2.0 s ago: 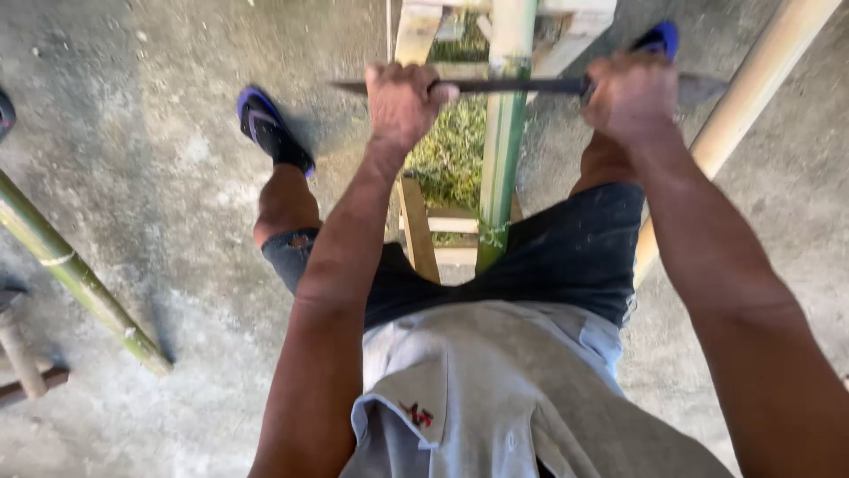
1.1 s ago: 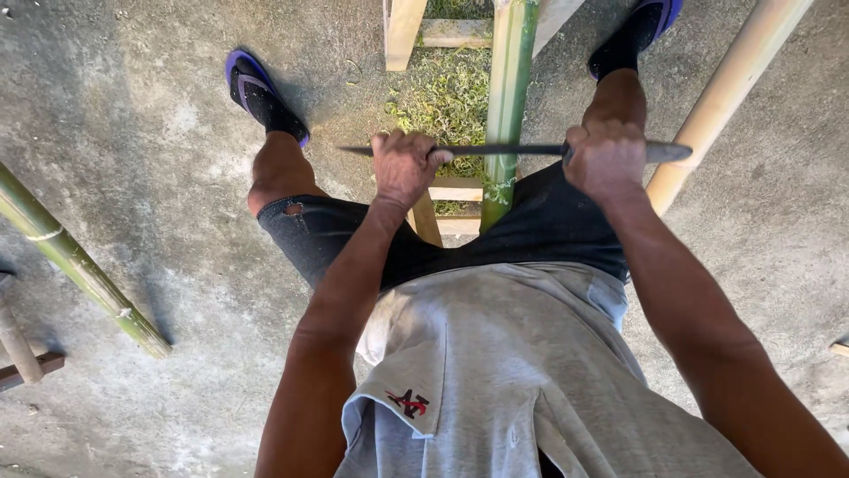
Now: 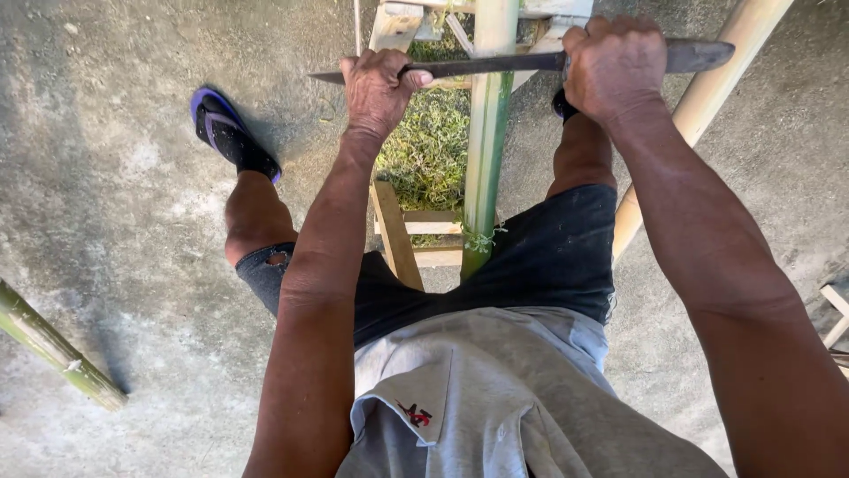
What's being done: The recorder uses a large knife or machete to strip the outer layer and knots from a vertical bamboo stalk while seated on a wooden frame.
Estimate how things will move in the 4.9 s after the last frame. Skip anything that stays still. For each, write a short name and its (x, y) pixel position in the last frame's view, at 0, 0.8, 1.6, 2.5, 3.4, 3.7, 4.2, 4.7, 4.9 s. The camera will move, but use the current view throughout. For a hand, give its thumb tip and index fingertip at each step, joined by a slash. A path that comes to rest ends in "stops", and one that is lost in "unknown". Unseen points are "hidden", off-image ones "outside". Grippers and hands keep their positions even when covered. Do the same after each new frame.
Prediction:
machete with wooden handle: (523, 62) (507, 119) (514, 100) (533, 73) (510, 127) (520, 106) (525, 85) (514, 132) (506, 148)
left hand: (432, 77)/(408, 79) (434, 119)/(411, 123) (433, 97)/(413, 100) (431, 100)/(417, 109) (440, 133)/(415, 131) (435, 102)/(415, 105) (429, 99)/(413, 105) (424, 144)/(410, 152) (429, 147)/(407, 154)
right hand: (582, 57)/(587, 50) (566, 117)/(574, 121) (576, 94)/(580, 98) (572, 65)/(579, 62) (567, 138)/(566, 131) (580, 114)/(583, 111) (570, 87)/(573, 82) (559, 127)/(562, 124) (559, 140)/(558, 139)

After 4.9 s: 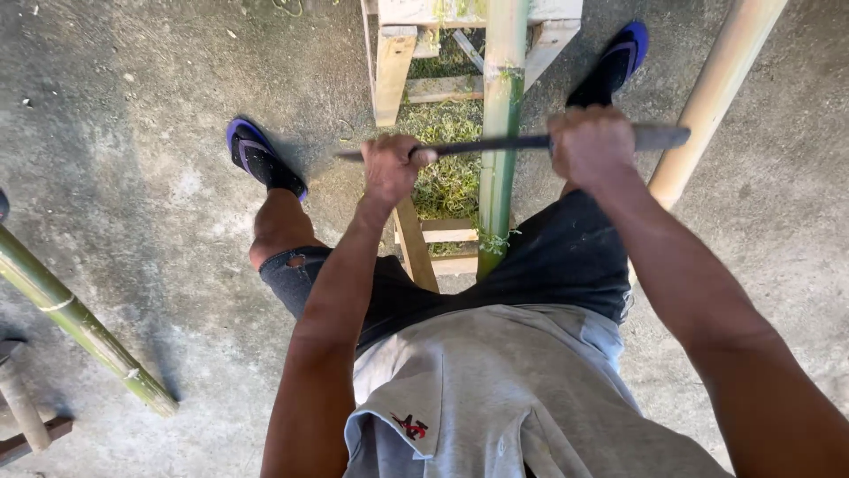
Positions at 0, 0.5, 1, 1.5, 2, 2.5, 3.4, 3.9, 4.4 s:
machete with wooden handle: (515, 143) (507, 121) (507, 81) (502, 105) (492, 200) (505, 166) (510, 146) (506, 161) (512, 176)
left hand: (437, 147)/(418, 155) (441, 128)/(417, 121) (432, 96)/(417, 101) (434, 110)/(412, 114) (434, 195)/(418, 192) (433, 170)/(417, 169) (434, 157)/(417, 156) (432, 153)/(420, 158) (437, 168)/(423, 180)
right hand: (569, 132)/(567, 132) (567, 123)/(565, 112) (575, 97)/(577, 88) (565, 119)/(564, 106) (552, 206)/(550, 194) (561, 157)/(557, 154) (559, 145)/(560, 144) (563, 160)/(567, 162) (564, 168)/(564, 168)

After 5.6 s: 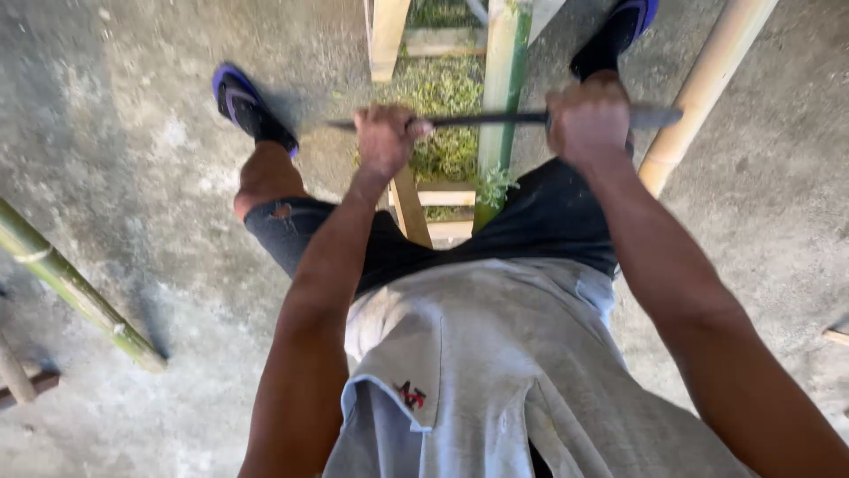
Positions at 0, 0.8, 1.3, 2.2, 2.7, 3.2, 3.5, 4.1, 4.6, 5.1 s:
machete with wooden handle: (505, 118) (512, 74) (493, 160) (543, 135) (503, 125) (503, 71) (497, 59) (494, 68) (489, 86) (493, 59)
left hand: (434, 137)/(415, 133) (433, 87)/(416, 88) (428, 159)/(406, 135) (535, 221)/(523, 184) (496, 182)/(481, 171) (407, 99)/(398, 93) (405, 78)/(392, 80) (403, 76)/(392, 74) (404, 69)/(392, 64) (405, 64)/(395, 62)
right hand: (559, 122)/(557, 121) (572, 85)/(574, 68) (541, 193)/(536, 166) (589, 115)/(541, 105) (558, 95)/(550, 102) (562, 75)/(593, 26) (563, 69)/(591, 22) (565, 69)/(593, 25) (563, 73)/(597, 22) (565, 67)/(605, 11)

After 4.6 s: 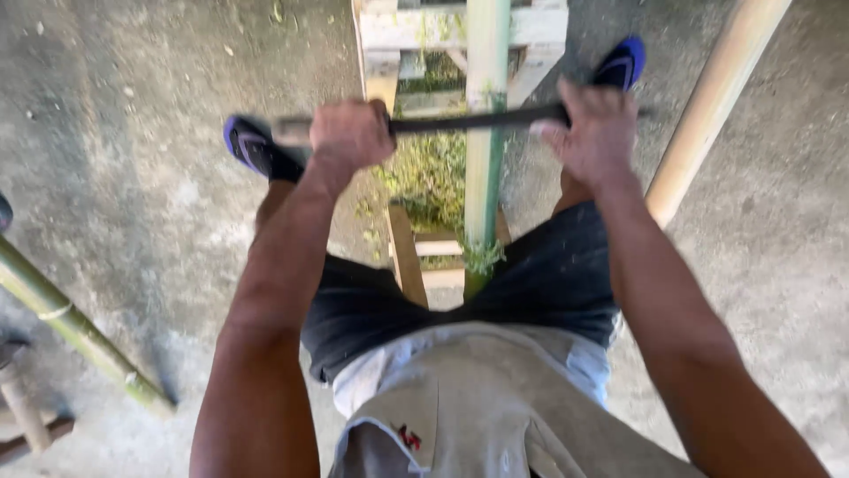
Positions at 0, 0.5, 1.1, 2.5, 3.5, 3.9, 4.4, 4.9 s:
machete with wooden handle: (464, 122) (466, 97) (472, 99) (487, 110) (477, 58) (469, 88) (467, 84) (475, 115)
left hand: (380, 109)/(370, 103) (380, 105)/(372, 101) (386, 109)/(373, 107) (391, 127)/(385, 114) (385, 125)/(381, 112) (382, 110)/(378, 108) (383, 105)/(372, 114) (387, 136)/(383, 127)
right hand: (536, 109)/(570, 57) (537, 104)/(577, 47) (539, 95)/(583, 37) (536, 94)/(594, 8) (516, 95)/(578, 16) (533, 92)/(593, 1) (540, 95)/(595, 24) (539, 120)/(570, 59)

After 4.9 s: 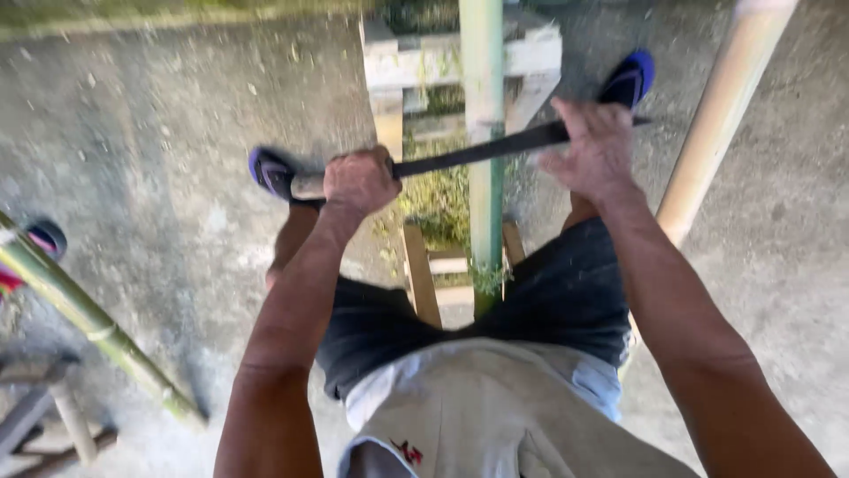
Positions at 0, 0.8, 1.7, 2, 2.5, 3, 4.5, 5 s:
machete with wooden handle: (471, 154) (477, 97) (468, 94) (471, 101) (474, 99) (485, 93) (460, 82) (455, 89)
left hand: (387, 176)/(384, 168) (430, 112)/(391, 123) (432, 120)/(393, 131) (432, 121)/(392, 133) (430, 124)/(395, 129) (430, 123)/(398, 127) (423, 127)/(407, 137) (419, 133)/(406, 146)
right hand: (535, 156)/(562, 99) (542, 94)/(559, 79) (539, 108)/(558, 94) (540, 111)/(562, 100) (535, 112)/(562, 97) (544, 106)/(568, 88) (523, 71)/(547, 45) (500, 62)/(518, 39)

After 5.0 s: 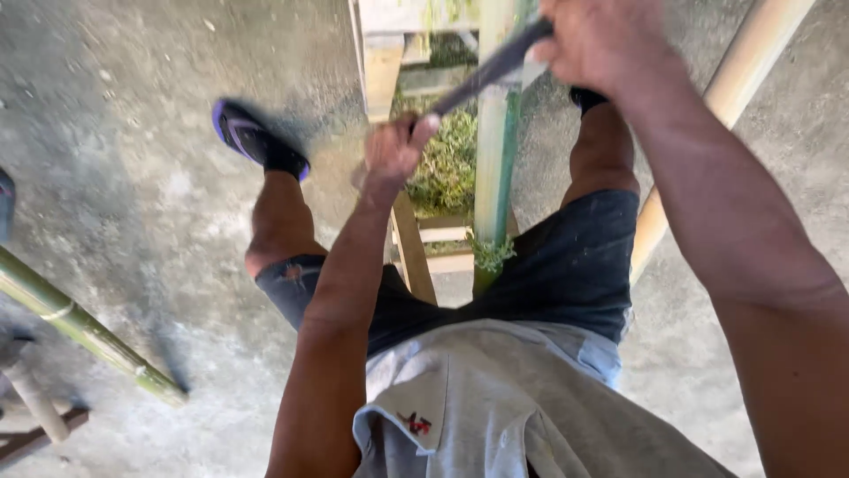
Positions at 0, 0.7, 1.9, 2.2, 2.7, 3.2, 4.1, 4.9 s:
machete with wooden handle: (480, 78) (478, 68) (476, 120) (474, 97) (478, 105) (475, 111) (471, 159) (396, 109)
left hand: (438, 123)/(418, 134) (437, 120)/(418, 128) (457, 115)/(413, 128) (476, 105)/(429, 121) (479, 107)/(429, 125) (482, 110)/(430, 130) (419, 176)/(392, 160) (413, 155)/(411, 153)

